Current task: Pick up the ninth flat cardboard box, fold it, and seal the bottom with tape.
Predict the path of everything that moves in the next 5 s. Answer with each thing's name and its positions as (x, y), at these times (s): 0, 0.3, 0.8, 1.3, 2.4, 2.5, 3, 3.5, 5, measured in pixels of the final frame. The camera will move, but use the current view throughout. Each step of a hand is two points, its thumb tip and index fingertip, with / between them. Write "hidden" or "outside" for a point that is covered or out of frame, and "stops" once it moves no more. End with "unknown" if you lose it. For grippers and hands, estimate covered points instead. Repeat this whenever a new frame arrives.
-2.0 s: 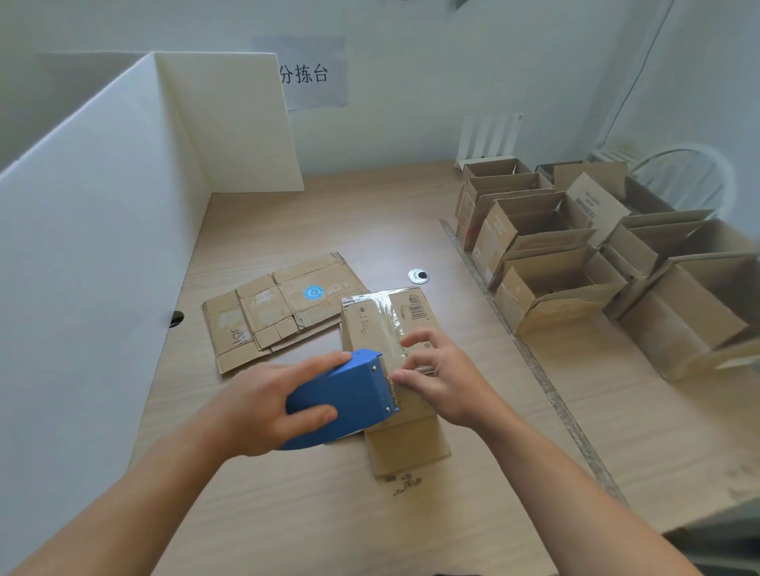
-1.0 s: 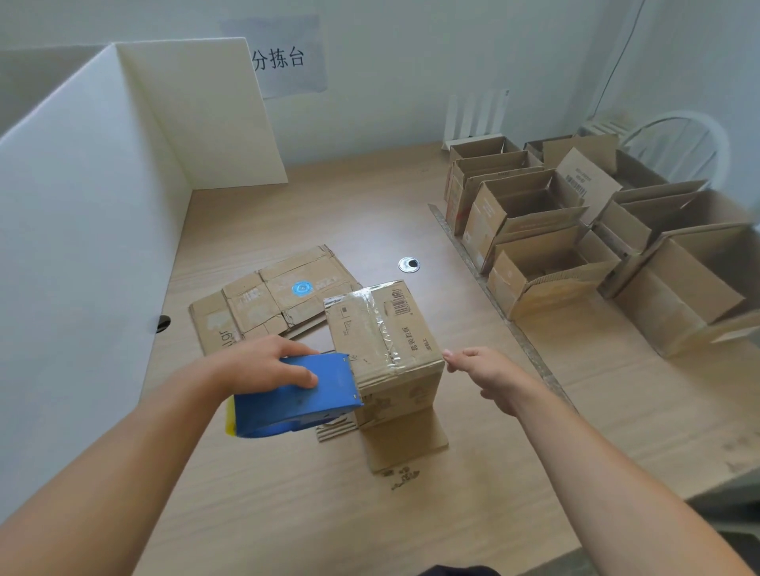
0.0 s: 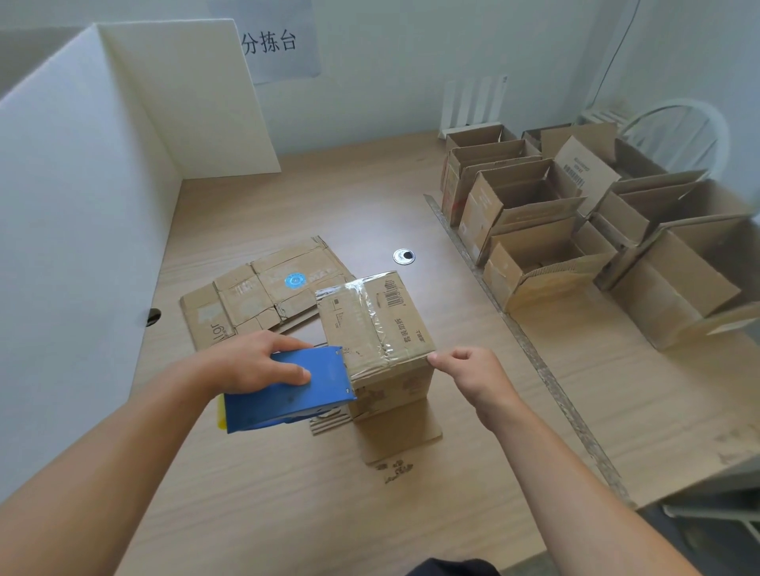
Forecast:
blue tape dispenser with yellow roll: (286, 391) (290, 389) (293, 387) (283, 383) (287, 397) (288, 397) (283, 435) (268, 450) (251, 458)
cardboard box with printed barcodes: (376, 347) (376, 347) (371, 338) (366, 333) (359, 334) (362, 334) (366, 339) (367, 346) (381, 346)
left hand: (308, 371)/(321, 355) (313, 372)/(321, 353) (309, 372)/(321, 356) (303, 373)/(318, 347) (311, 374)/(308, 371) (313, 372)/(307, 372) (292, 418)/(285, 390) (297, 446)/(279, 409) (368, 363)/(345, 331)
right hand: (429, 353)/(435, 371) (431, 350)/(438, 348) (395, 360)/(375, 333) (364, 370)/(348, 336) (351, 371)/(339, 339) (341, 378)/(339, 343) (341, 384)/(347, 350) (326, 379)/(345, 347) (403, 355)/(410, 328)

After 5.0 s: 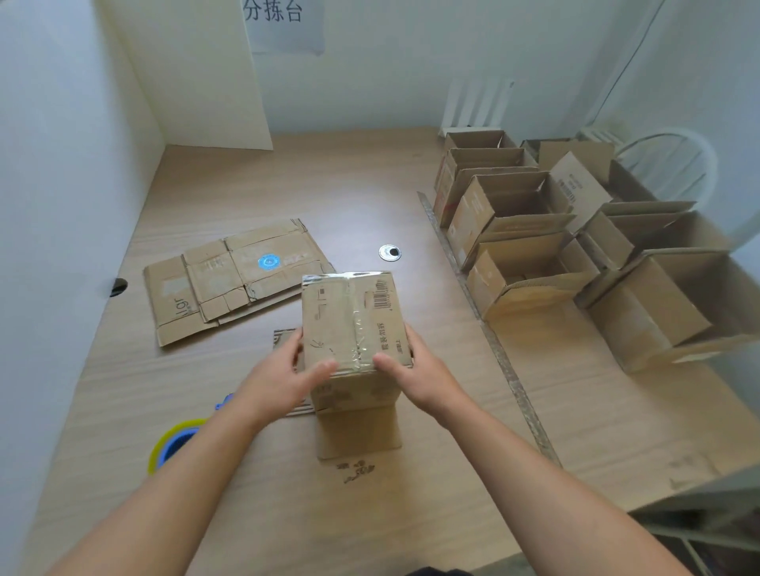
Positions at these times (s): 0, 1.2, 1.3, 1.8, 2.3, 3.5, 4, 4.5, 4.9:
cardboard box with printed barcodes: (354, 344) (376, 360) (373, 368) (379, 365) (375, 328) (402, 344) (388, 334) stops
left hand: (338, 361)/(319, 325) (329, 369)/(346, 352) (324, 365)/(345, 356) (346, 355)/(323, 322) (344, 336)/(346, 316) (395, 320)/(356, 289) (361, 255)/(346, 267) (339, 304)/(336, 297) (390, 386)/(371, 347)
right hand: (375, 355)/(387, 327) (421, 311)/(428, 286) (412, 310)/(414, 300) (435, 298)/(423, 284) (464, 298)/(447, 284) (496, 336)/(491, 288) (489, 334)/(480, 294) (488, 353)/(479, 298) (454, 367)/(452, 316)

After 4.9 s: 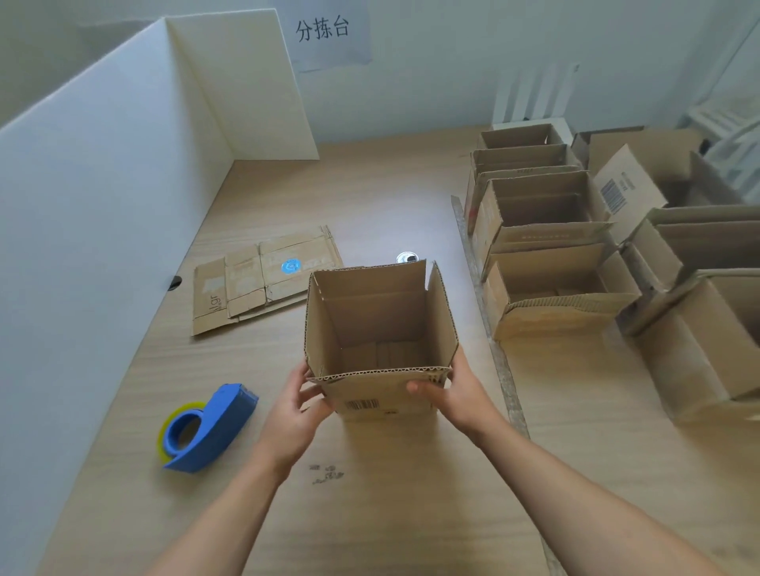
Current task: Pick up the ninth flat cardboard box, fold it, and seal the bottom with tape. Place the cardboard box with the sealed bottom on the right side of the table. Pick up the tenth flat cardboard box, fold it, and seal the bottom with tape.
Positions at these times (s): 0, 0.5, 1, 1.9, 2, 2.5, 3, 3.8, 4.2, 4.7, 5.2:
cardboard box with printed barcodes: (380, 341) (498, 358) (590, 343) stops
cardboard box with round blue sticker: (281, 272) (281, 272) (281, 272) (281, 272) (281, 272) (281, 272) (282, 270) (304, 281) (320, 309) (315, 395) (302, 404)
left hand: (334, 399)/(330, 358) (429, 404)/(420, 366) (568, 391)/(546, 352) (552, 407)/(534, 377) (529, 399)/(515, 374) (300, 362)/(296, 344) (218, 297)/(221, 291) (251, 274)/(230, 281) (248, 342)/(235, 282) (252, 434)/(243, 385) (253, 404)/(206, 343)
right hand: (405, 389)/(427, 334) (507, 435)/(551, 395) (649, 406)/(687, 378) (625, 437)/(621, 430) (587, 431)/(583, 423) (361, 357)/(363, 336) (282, 282)/(296, 277) (310, 260)/(323, 253) (317, 299)/(342, 264) (329, 420)/(332, 382) (318, 401)/(345, 342)

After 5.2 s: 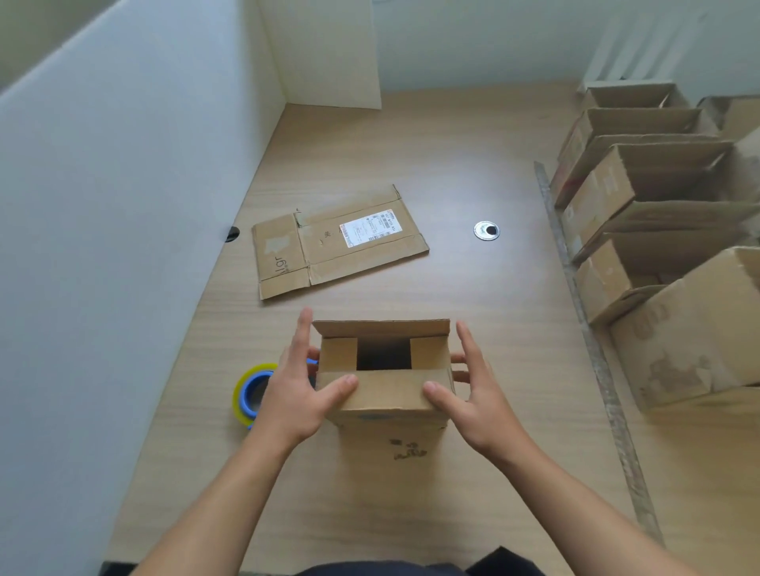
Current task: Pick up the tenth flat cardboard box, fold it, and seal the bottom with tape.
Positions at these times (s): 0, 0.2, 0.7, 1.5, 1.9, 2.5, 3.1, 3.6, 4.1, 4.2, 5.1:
blue tape dispenser with yellow roll: (261, 392) (261, 392) (261, 392) (261, 392) (261, 392) (262, 384) (260, 377) (309, 372) (319, 373) stops
cardboard box with round blue sticker: (385, 378) (403, 371) (395, 366) (362, 401) (376, 390) (367, 387) (364, 388) (375, 390) (383, 389) stops
left hand: (354, 378)/(307, 308) (364, 377)/(354, 344) (352, 362)/(341, 335) (321, 403)/(308, 378) (335, 389)/(325, 364) (286, 392)/(259, 352) (275, 380)/(260, 339) (312, 400)/(339, 364) (318, 410)/(352, 363) (318, 413)/(353, 364) (314, 416)/(355, 364)
right hand: (426, 382)/(458, 320) (443, 367)/(460, 319) (434, 360)/(440, 319) (394, 404)/(400, 361) (360, 403)/(364, 374) (355, 399)/(367, 372) (357, 395)/(363, 368) (379, 376)/(376, 336) (384, 371)/(382, 375) (388, 372)/(386, 378) (447, 360)/(455, 369)

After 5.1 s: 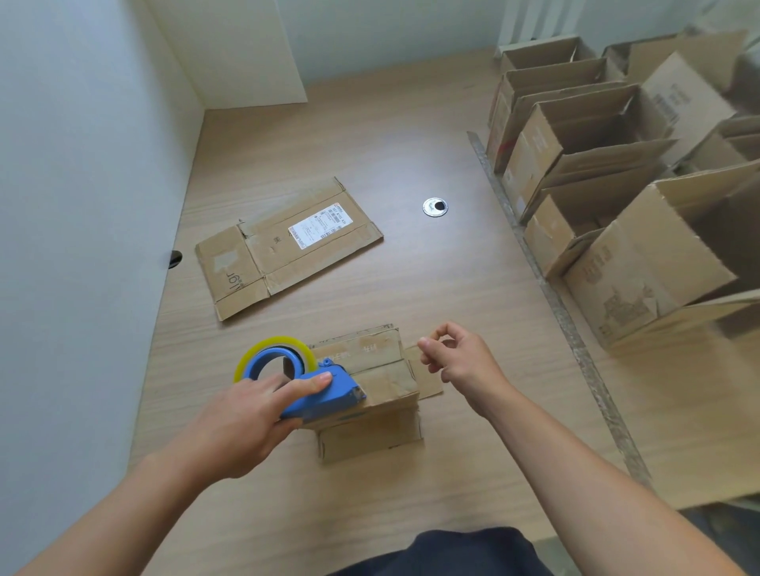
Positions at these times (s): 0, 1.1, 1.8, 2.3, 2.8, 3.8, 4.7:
blue tape dispenser with yellow roll: (298, 382) (297, 383) (272, 388) (163, 408) (205, 414) (244, 433) (220, 442)
cardboard box with round blue sticker: (367, 384) (361, 384) (349, 384) (339, 386) (341, 387) (352, 384) (351, 384)
left hand: (298, 427)/(328, 366) (309, 407)/(317, 367) (262, 384)/(309, 340) (175, 401)/(226, 367) (219, 404)/(259, 383) (267, 407)/(284, 386) (238, 421)/(236, 374)
right hand: (420, 341)/(429, 348) (388, 346)/(390, 320) (382, 346)/(385, 319) (385, 348)/(389, 321) (384, 347)/(389, 320) (348, 364)/(361, 325) (302, 411)/(314, 357)

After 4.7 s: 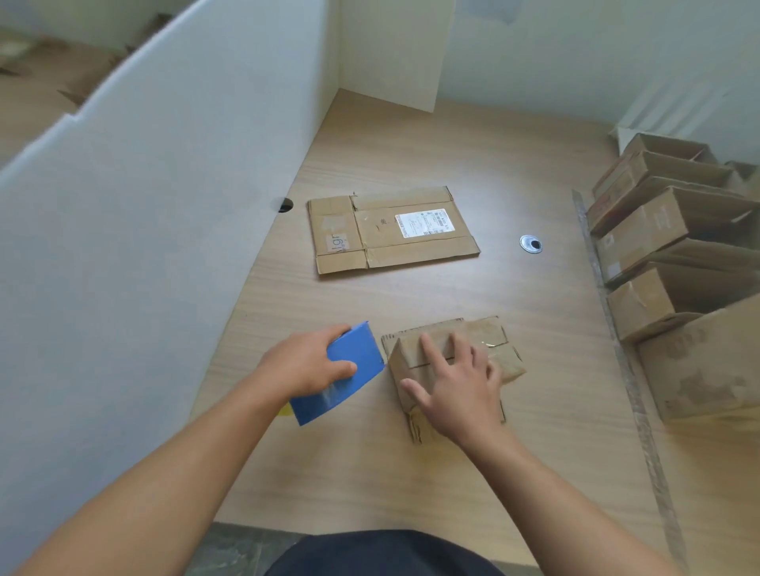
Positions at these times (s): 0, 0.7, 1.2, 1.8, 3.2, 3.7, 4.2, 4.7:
blue tape dispenser with yellow roll: (336, 374) (397, 383) (432, 403) (385, 421) (383, 398) (380, 396) (384, 400) (368, 406)
cardboard box with round blue sticker: (454, 367) (467, 360) (472, 359) (472, 359) (472, 359) (472, 359) (466, 348) (458, 339)
left hand: (351, 363)/(351, 322) (397, 418)/(432, 380) (432, 442)/(464, 414) (412, 412)/(430, 387) (415, 391)/(421, 374) (410, 389)/(415, 373) (412, 392)/(420, 367) (388, 395)/(398, 366)
right hand: (405, 375)/(424, 333) (472, 394)/(462, 357) (487, 397)/(478, 392) (531, 383)/(534, 396) (504, 407)/(490, 415) (494, 396)/(500, 382) (447, 405)/(434, 361) (445, 395)/(437, 357)

